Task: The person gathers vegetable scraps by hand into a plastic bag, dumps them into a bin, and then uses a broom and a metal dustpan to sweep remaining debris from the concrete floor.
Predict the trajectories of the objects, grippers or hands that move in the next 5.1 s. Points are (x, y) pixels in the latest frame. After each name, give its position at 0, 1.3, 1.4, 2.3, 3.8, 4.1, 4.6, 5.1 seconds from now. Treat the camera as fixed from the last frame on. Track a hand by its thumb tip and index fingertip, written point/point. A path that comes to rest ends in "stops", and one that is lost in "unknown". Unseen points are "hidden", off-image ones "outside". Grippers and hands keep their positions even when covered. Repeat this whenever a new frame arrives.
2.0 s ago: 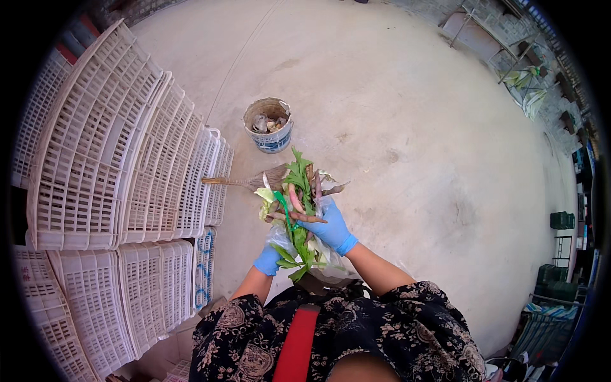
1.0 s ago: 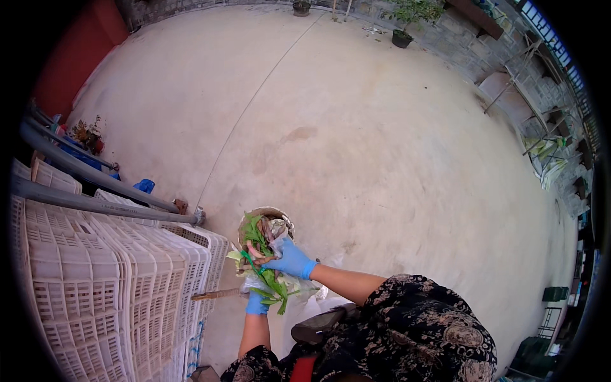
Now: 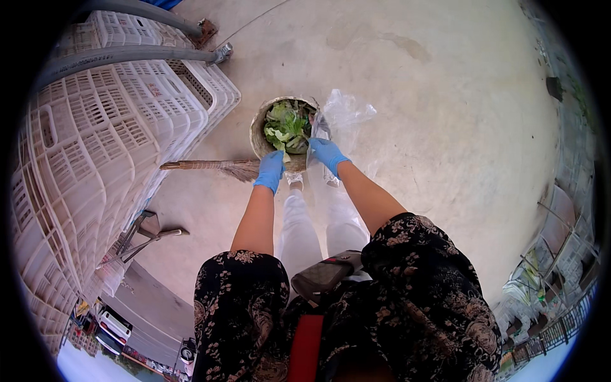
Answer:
long bean pod: hidden (333, 134) (333, 134) (333, 134) (346, 154) (308, 174) hidden hidden
left hand: (284, 153)/(285, 155) (283, 197)/(289, 195) (285, 208)/(292, 208) (315, 212)/(321, 208) (341, 191)/(336, 178) (332, 215)/(330, 198) (316, 316)/(323, 310) (264, 364)/(257, 360)
right hand: (308, 140)/(311, 138) (360, 167)/(351, 168) (360, 173)/(351, 173) (343, 187)/(339, 190) (346, 196)/(344, 174) (331, 207)/(320, 188) (324, 308)/(316, 303) (222, 346)/(228, 343)

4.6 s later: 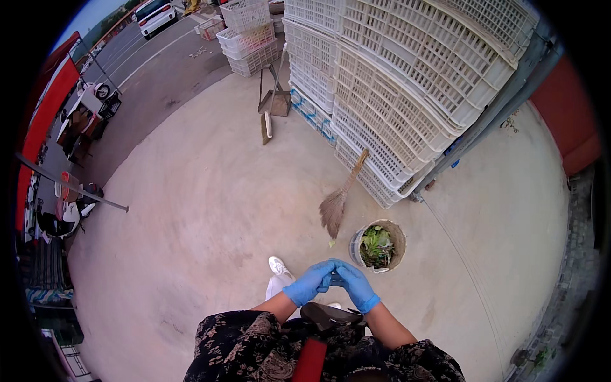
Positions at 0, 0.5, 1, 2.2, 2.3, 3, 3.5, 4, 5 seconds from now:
metal-handled brush broom: (269, 107) (269, 107) (269, 107) (269, 107) (269, 107) (269, 107) (269, 107) (282, 110) (258, 112)
small handful of black beans: hidden (204, 197) (168, 175) hidden hidden (211, 46) (237, 45) (248, 54) hidden
left hand: (332, 262)/(340, 268) (201, 189)/(206, 181) (167, 170)/(166, 163) (166, 75)/(169, 73) (171, 72)/(175, 71) (213, 43)/(217, 44) (239, 42)/(244, 44) (252, 51)/(254, 52) (259, 71)/(257, 74)
right hand: (340, 269)/(331, 263) (302, 160)/(282, 164) (269, 90)/(254, 97) (220, 45)/(212, 49) (223, 43)/(215, 47) (246, 46)/(242, 47) (272, 63)/(272, 64) (296, 72)/(292, 77) (248, 70)/(245, 70)

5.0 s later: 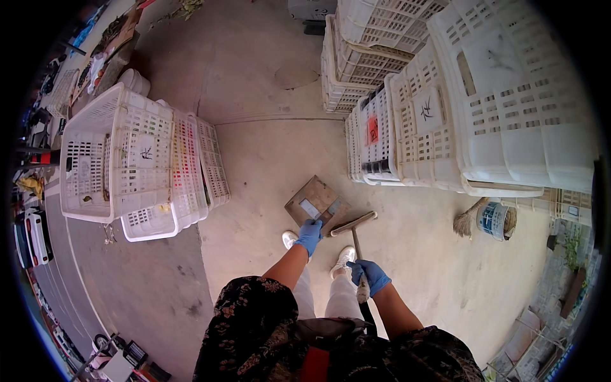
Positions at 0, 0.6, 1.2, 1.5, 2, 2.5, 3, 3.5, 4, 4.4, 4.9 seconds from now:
metal-handled brush broom: (356, 243) (293, 167) (251, 41) (233, 5) outside outside outside outside outside outside (112, 10)
metal dustpan: (314, 203) (271, 202) (256, 90) (239, 57) (199, 50) (182, 26) (184, 18) (178, 26) (181, 31) (170, 20) (179, 19)
left hand: (321, 220)/(320, 226) (253, 187)/(257, 195) (195, 58)/(199, 61) (180, 24)/(182, 24) (164, 14)/(162, 13) (150, 2)/(150, 1) outside (154, 5)/(153, 4) (159, 8)/(159, 8) (139, 3)/(140, 2) (94, 38)/(94, 36)
right hand: (356, 261)/(350, 264) (326, 228)/(325, 228) (267, 36)/(275, 36) outside outside outside outside outside outside outside (102, 16)/(101, 17)

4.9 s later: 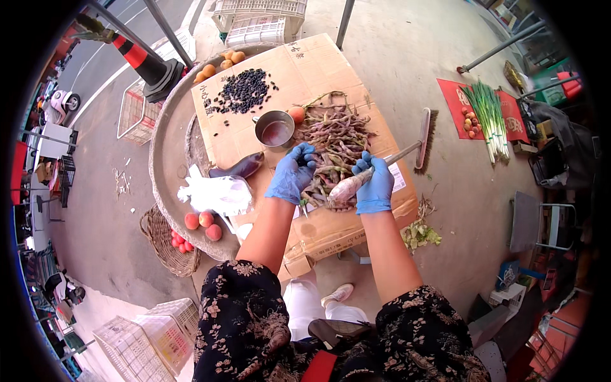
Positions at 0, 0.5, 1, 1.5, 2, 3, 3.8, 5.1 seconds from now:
metal-handled brush broom: (403, 154) (333, 77) (345, 91) (359, 85) (454, 188) (423, 291) (409, 336) (467, 272)
metal dustpan: (359, 254) (359, 254) (359, 254) (359, 254) (359, 254) (358, 236) (362, 247) (409, 245)
left hand: (299, 143)/(305, 143) (229, 83)/(254, 88) (238, 111)/(245, 104) (245, 84)/(259, 83) (335, 215)/(341, 214) (365, 257)/(371, 238) (370, 270)/(373, 262) (433, 273)/(435, 267)
right hand: (375, 156)/(369, 154) (302, 88)/(295, 88) (330, 107)/(324, 109) (324, 100)/(315, 103) (439, 219)/(435, 214) (398, 294)/(393, 296) (393, 342)/(385, 343) (449, 281)/(444, 285)

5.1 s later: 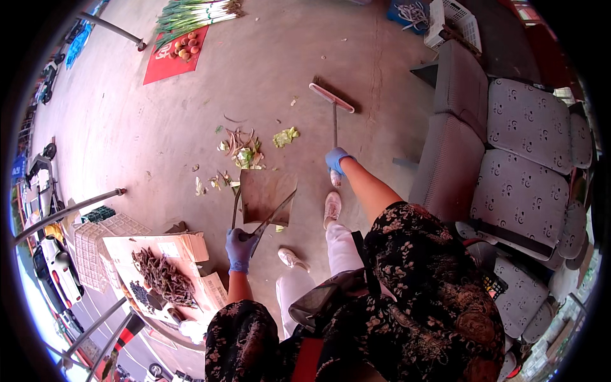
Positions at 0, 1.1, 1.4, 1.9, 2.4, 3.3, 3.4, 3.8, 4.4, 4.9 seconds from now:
metal-handled brush broom: (335, 122) (376, 28) (330, 28) outside outside (232, 31) (233, 30) outside outside outside
metal dustpan: (266, 198) (295, 54) (286, 41) (262, 35) (236, 32) (224, 37) (226, 36) outside outside outside
left hand: (254, 236)/(244, 236) (294, 92)/(283, 91) (291, 78)/(280, 76) (272, 66)/(259, 72) (257, 55)/(246, 65) (258, 49)/(251, 59) (262, 47)/(254, 58) (269, 17)/(257, 23) outside outside
right hand: (327, 164)/(331, 170) (377, 55)/(377, 62) (340, 59)/(343, 65) (333, 6)/(340, 12) outside (265, 18)/(273, 19) (265, 13)/(272, 11) outside outside outside

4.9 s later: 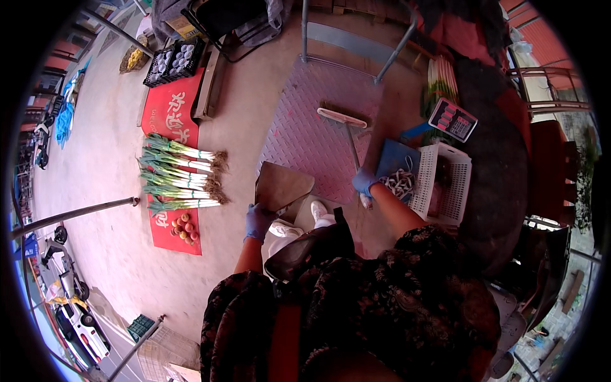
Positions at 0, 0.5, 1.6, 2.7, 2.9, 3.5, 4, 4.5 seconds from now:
metal-handled brush broom: (351, 143) (305, 153) (287, 236) (366, 205) (346, 219) (273, 246) (255, 252) (258, 330)
metal dustpan: (283, 190) (268, 203) (252, 272) (281, 256) (289, 252) (280, 291) (281, 319) (278, 337)
left hand: (277, 216)/(268, 214) (268, 227)/(259, 226) (252, 287)/(246, 289) (282, 275)/(272, 275) (292, 272)/(281, 272) (299, 306)/(292, 310) (301, 328)/(299, 333) (297, 341)/(296, 345)
right hand: (356, 177)/(360, 176) (344, 192)/(345, 193) (317, 261)/(322, 261) (380, 230)/(382, 231) (377, 238)/(379, 240) (311, 245)/(314, 246) (274, 264)/(277, 267) (265, 320)/(266, 320)

